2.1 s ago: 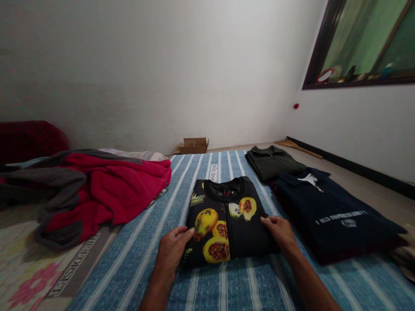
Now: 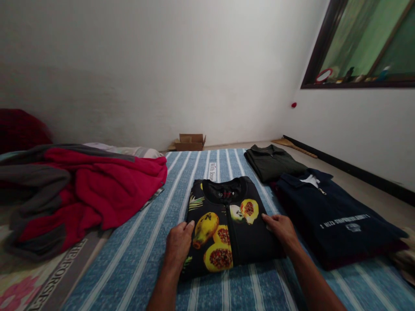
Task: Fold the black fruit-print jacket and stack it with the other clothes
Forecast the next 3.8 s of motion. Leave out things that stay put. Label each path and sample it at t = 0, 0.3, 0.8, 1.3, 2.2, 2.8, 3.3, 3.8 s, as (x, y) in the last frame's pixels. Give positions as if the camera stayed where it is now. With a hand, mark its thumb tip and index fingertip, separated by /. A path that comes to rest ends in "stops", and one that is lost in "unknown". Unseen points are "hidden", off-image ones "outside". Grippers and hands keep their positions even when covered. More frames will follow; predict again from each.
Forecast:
left hand: (192, 222)/(189, 237) (192, 222)/(189, 237) (192, 223)/(188, 237) (192, 223)/(189, 237) (192, 224)/(189, 238) (194, 217)/(190, 233) (194, 208)/(192, 219) (192, 208)/(192, 219)
right hand: (262, 214)/(267, 227) (263, 214)/(268, 228) (263, 214)/(268, 228) (263, 214)/(269, 228) (263, 215)/(269, 228) (261, 211)/(264, 217) stops

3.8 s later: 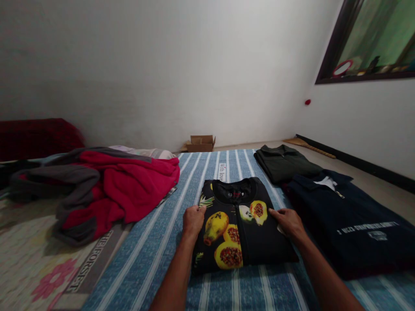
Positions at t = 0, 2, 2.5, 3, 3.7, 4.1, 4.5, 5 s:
black fruit-print jacket: (239, 224) (237, 223) (237, 222) (237, 222) (236, 222) (249, 214) (261, 204) (275, 209)
left hand: (204, 206)/(203, 216) (204, 207)/(202, 216) (204, 207)/(201, 217) (207, 208)/(206, 213) (209, 206)/(209, 202) (217, 198)/(216, 190) (231, 190)/(231, 185) (249, 195)/(248, 192)
right hand: (270, 209)/(273, 217) (266, 207)/(269, 215) (266, 207)/(269, 215) (266, 207)/(270, 215) (264, 202)/(267, 206) (280, 187)/(283, 192) (288, 181)/(289, 183) (299, 193)/(303, 197)

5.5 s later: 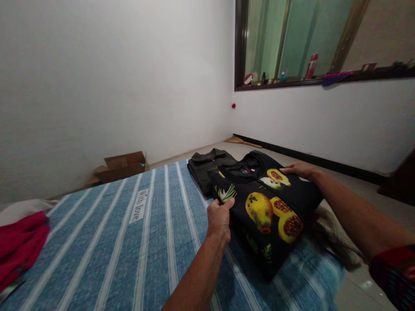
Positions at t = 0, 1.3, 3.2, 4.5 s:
black fruit-print jacket: (267, 200) (267, 208) (271, 223) hidden
left hand: (235, 201)/(232, 197) (241, 207)/(239, 204) outside outside
right hand: (276, 174)/(280, 179) (239, 189)/(242, 177) (218, 196)/(221, 182) outside/(145, 299)

